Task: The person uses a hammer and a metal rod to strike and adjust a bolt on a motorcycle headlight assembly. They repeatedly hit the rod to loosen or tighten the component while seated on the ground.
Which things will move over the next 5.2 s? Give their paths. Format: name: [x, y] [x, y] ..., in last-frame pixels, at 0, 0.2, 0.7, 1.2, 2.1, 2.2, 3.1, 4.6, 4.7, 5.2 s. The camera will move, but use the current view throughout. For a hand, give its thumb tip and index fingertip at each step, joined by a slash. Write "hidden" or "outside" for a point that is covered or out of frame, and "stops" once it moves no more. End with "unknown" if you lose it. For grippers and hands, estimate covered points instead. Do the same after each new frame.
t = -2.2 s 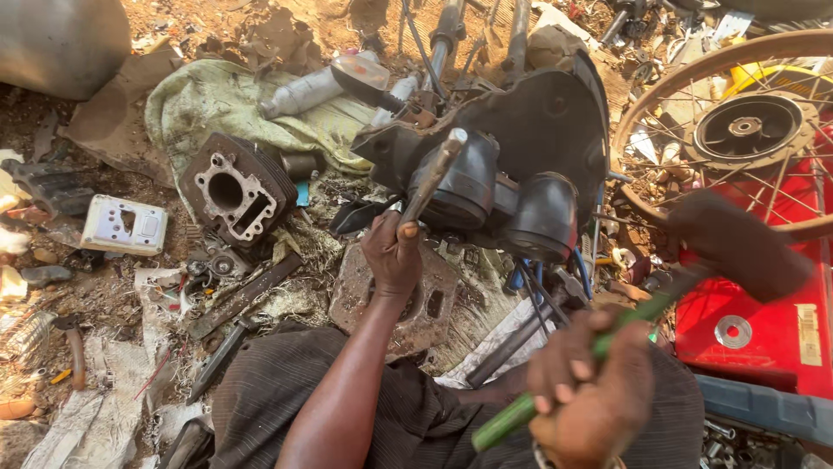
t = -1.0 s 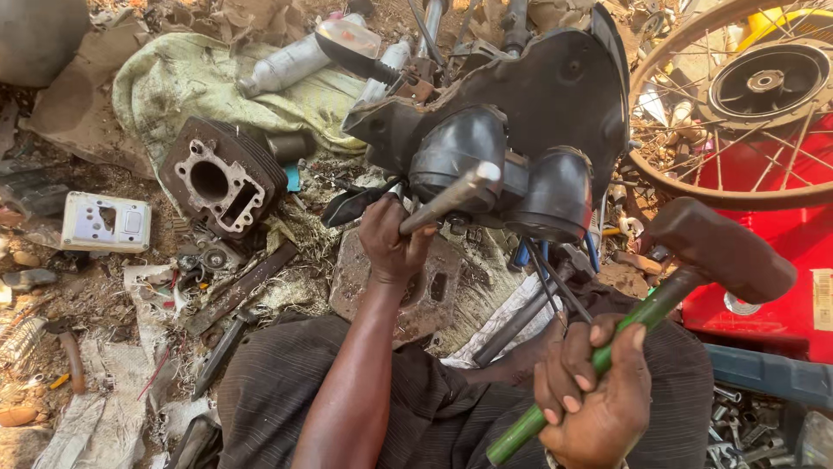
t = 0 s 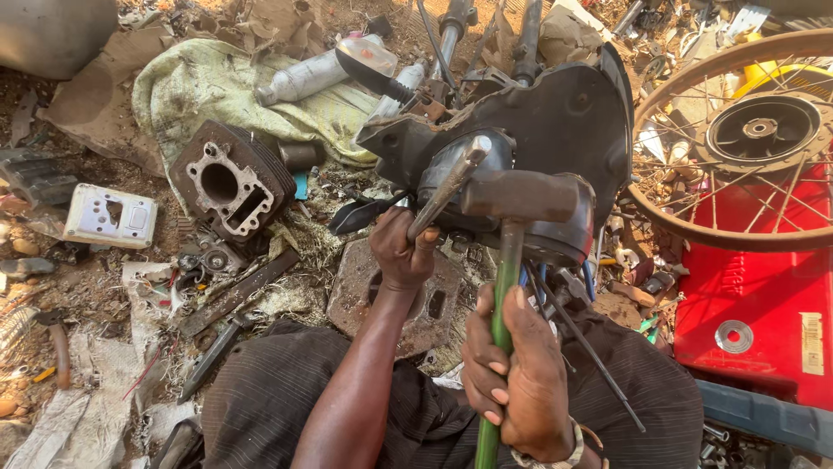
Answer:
green-handled hammer: [509, 267] [602, 297] [450, 328] [650, 357] [592, 370] [590, 372] [461, 266] [642, 375] [644, 374] [608, 381]
L-shaped metal socket wrench: [445, 193] [449, 188] [393, 195] [289, 169] [510, 256] [501, 242] [396, 177] [509, 240] [511, 240] [416, 189]
left hand: [434, 234]/[411, 246] [432, 234]/[412, 247] [409, 235]/[415, 245] [342, 221]/[371, 237] [469, 265]/[429, 254] [457, 256]/[421, 249] [402, 233]/[403, 244] [464, 257]/[427, 251] [471, 259]/[431, 248] [406, 237]/[392, 247]
right hand: [529, 303]/[486, 316] [626, 320]/[572, 323] [451, 368]/[424, 376] [652, 389]/[597, 395] [601, 394]/[562, 405] [598, 395]/[561, 406] [553, 343]/[479, 346] [644, 405]/[602, 416] [646, 405]/[604, 415] [620, 411]/[582, 424]

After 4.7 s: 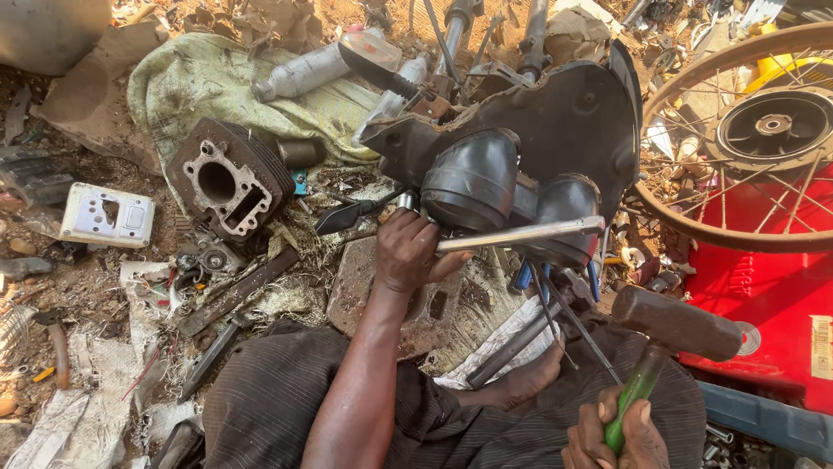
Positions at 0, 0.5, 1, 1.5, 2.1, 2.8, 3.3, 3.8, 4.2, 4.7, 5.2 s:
green-handled hammer: [646, 373] [609, 379] [681, 362] [720, 399] [525, 371] [464, 359] stops
L-shaped metal socket wrench: [514, 236] [420, 184] [450, 190] [423, 164] [323, 157] [502, 234] [430, 197] [369, 201] [338, 151] [364, 206] [338, 201]
left hand: [474, 254]/[434, 243] [409, 231]/[396, 241] [431, 232]/[415, 246] [411, 218]/[410, 234] [372, 215]/[396, 234] [468, 249]/[428, 238] [430, 225]/[414, 234] [397, 213]/[376, 194] [353, 153]/[343, 137] [361, 189]/[377, 200] [325, 174]/[349, 184]
right hand: [648, 403]/[605, 412] [621, 408]/[583, 420] [691, 356]/[651, 365] [788, 358]/[731, 376] [532, 414]/[505, 420] [503, 364]/[528, 337] [509, 83]/[444, 99] [361, 46]/[337, 86] [370, 60]/[381, 53] [416, 162]/[445, 139] [416, 162]/[426, 137]

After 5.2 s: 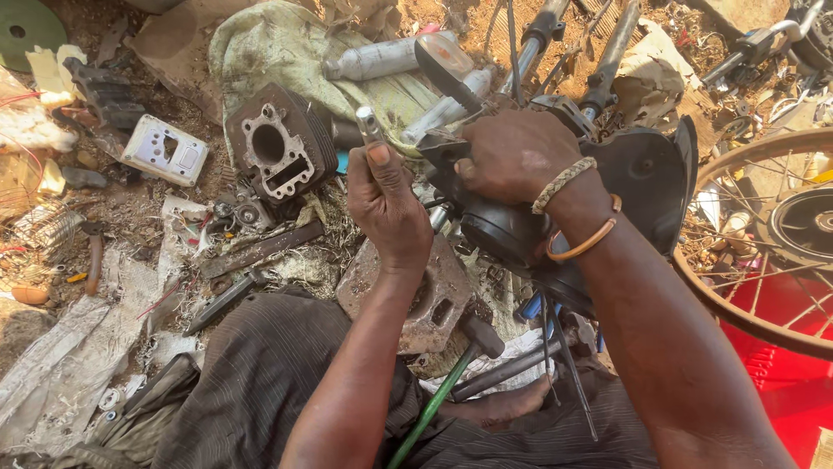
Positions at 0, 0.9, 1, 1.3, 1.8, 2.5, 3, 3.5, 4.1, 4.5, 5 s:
L-shaped metal socket wrench: [387, 182] [387, 180] [361, 170] [355, 163] [348, 206] [344, 196] [405, 280] outside outside outside [603, 387]
motorcycle headlight and fork assembly: [553, 189] [543, 183] [547, 181] [551, 182] [554, 201] [556, 208] [565, 196] [565, 196] [565, 196] [565, 196] [581, 218]
left hand: [383, 154]/[400, 171] [373, 151]/[393, 173] [345, 143]/[372, 162] [319, 120]/[352, 144] [314, 177]/[346, 190] [303, 155]/[335, 177] [408, 277]/[409, 284] outside outside/[485, 430] [485, 289]/[466, 240] [495, 258]/[476, 264]
right hand: [466, 170]/[481, 150] [431, 184]/[454, 139] [405, 183]/[425, 121] [423, 178]/[429, 168] [434, 189]/[431, 176] [439, 193]/[433, 175] [444, 197]/[426, 148] outside/[594, 446] outside [684, 453]/[649, 444] [630, 363]/[617, 347]

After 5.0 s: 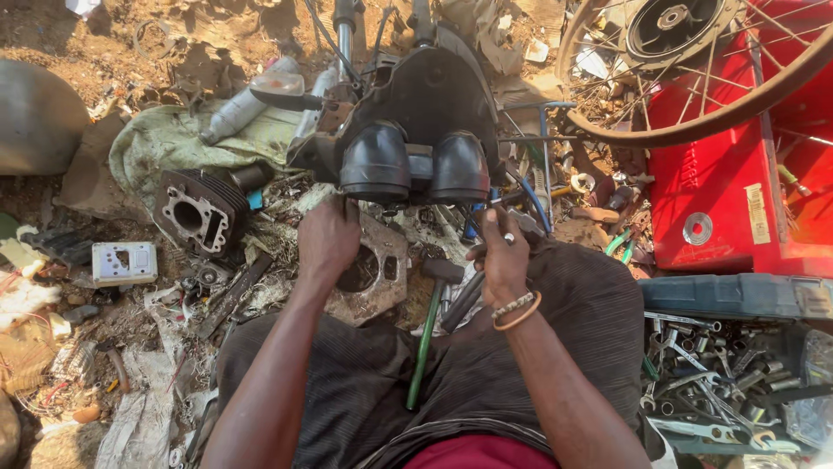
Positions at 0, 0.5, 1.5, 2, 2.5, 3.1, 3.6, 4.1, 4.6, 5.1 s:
green-handled hammer: [433, 313] [433, 313] [433, 313] [433, 313] [433, 313] [433, 313] [433, 313] [433, 313] [432, 318] [445, 277]
L-shaped metal socket wrench: [492, 248] [418, 258] [380, 226] [386, 218] [358, 199] [345, 197] [406, 205] [379, 204] [388, 202] [377, 184]
left hand: [348, 200]/[346, 214] [357, 241]/[352, 240] [328, 199]/[339, 210] [333, 198]/[344, 206] [334, 198]/[344, 203] [336, 193]/[347, 188] [350, 216]/[345, 199] [344, 209]/[352, 210] [343, 213]/[341, 203] [338, 208]/[340, 197]
right hand: [493, 215]/[491, 210] [500, 198]/[461, 202] [460, 166]/[432, 173] [478, 146]/[445, 156] [333, 135]/[334, 134] [257, 132]/[272, 120] [430, 132]/[406, 85] [377, 93]/[385, 3] [410, 311]/[440, 281] [419, 265]/[397, 268]

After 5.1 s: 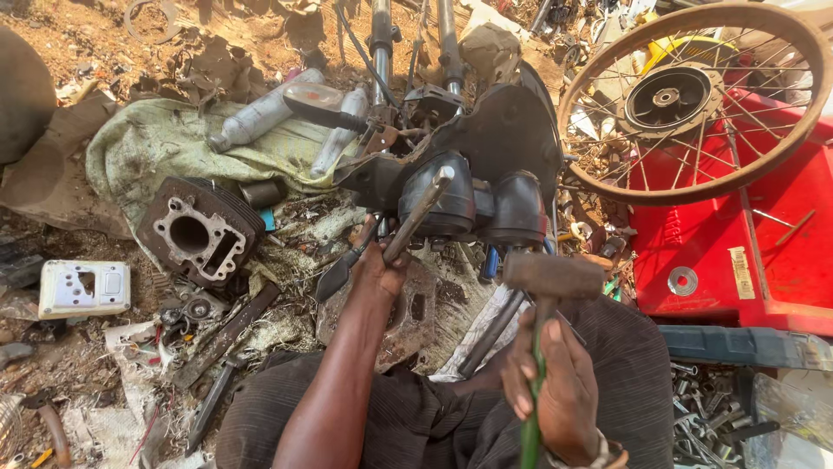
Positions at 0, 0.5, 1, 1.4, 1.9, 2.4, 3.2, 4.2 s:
green-handled hammer: [543, 332] [704, 324] [671, 289] [643, 310] [490, 282] [425, 203] [484, 278] [518, 298]
L-shaped metal socket wrench: [416, 215] [414, 218] [374, 214] [372, 201] [395, 194] [401, 188] [412, 204] [441, 226]
left hand: [372, 236]/[373, 223] [366, 224]/[372, 218] [368, 224]/[377, 223] [366, 212]/[378, 222] [364, 214]/[382, 215] [358, 217]/[377, 215] [373, 221]/[377, 218] [372, 219]/[385, 222]
right hand: [548, 326]/[510, 323] [753, 291]/[696, 286] [703, 273]/[653, 276] [675, 296]/[632, 295] [497, 259]/[470, 261] [384, 190]/[403, 178] [516, 224]/[489, 230] [519, 269]/[495, 276]

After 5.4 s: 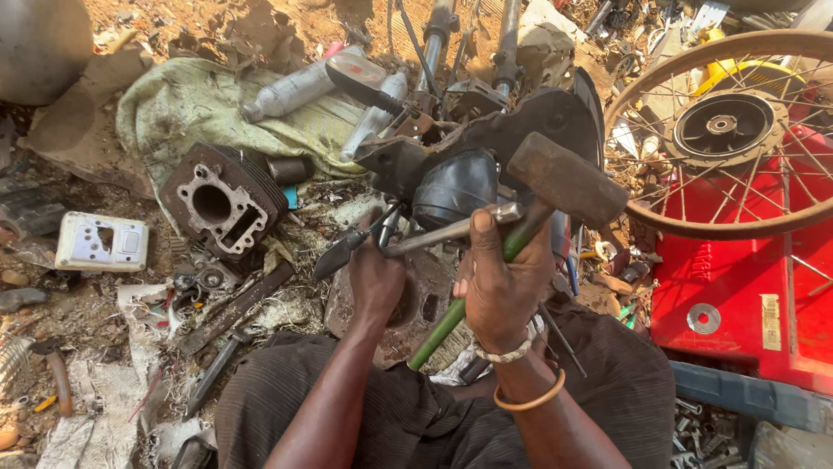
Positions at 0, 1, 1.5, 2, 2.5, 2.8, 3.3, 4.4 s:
green-handled hammer: [518, 241] [518, 251] [482, 287] [424, 335] [724, 355] [699, 321] [737, 358] [758, 379]
L-shaped metal socket wrench: [445, 233] [448, 232] [416, 188] [405, 163] [419, 191] [427, 198] [419, 189] [400, 181]
left hand: [395, 250]/[381, 215] [404, 228]/[400, 224] [399, 227]/[400, 229] [395, 229]/[399, 220] [402, 242]/[395, 224] [401, 232]/[397, 234] [399, 234]/[406, 234] [400, 235]/[403, 239]
right hand: [488, 220]/[496, 222] [502, 233]/[505, 224] [519, 257]/[484, 262] [439, 313]/[417, 321] [819, 336]/[777, 317] [753, 324]/[717, 301] [805, 359]/[760, 343] outside/[794, 386]

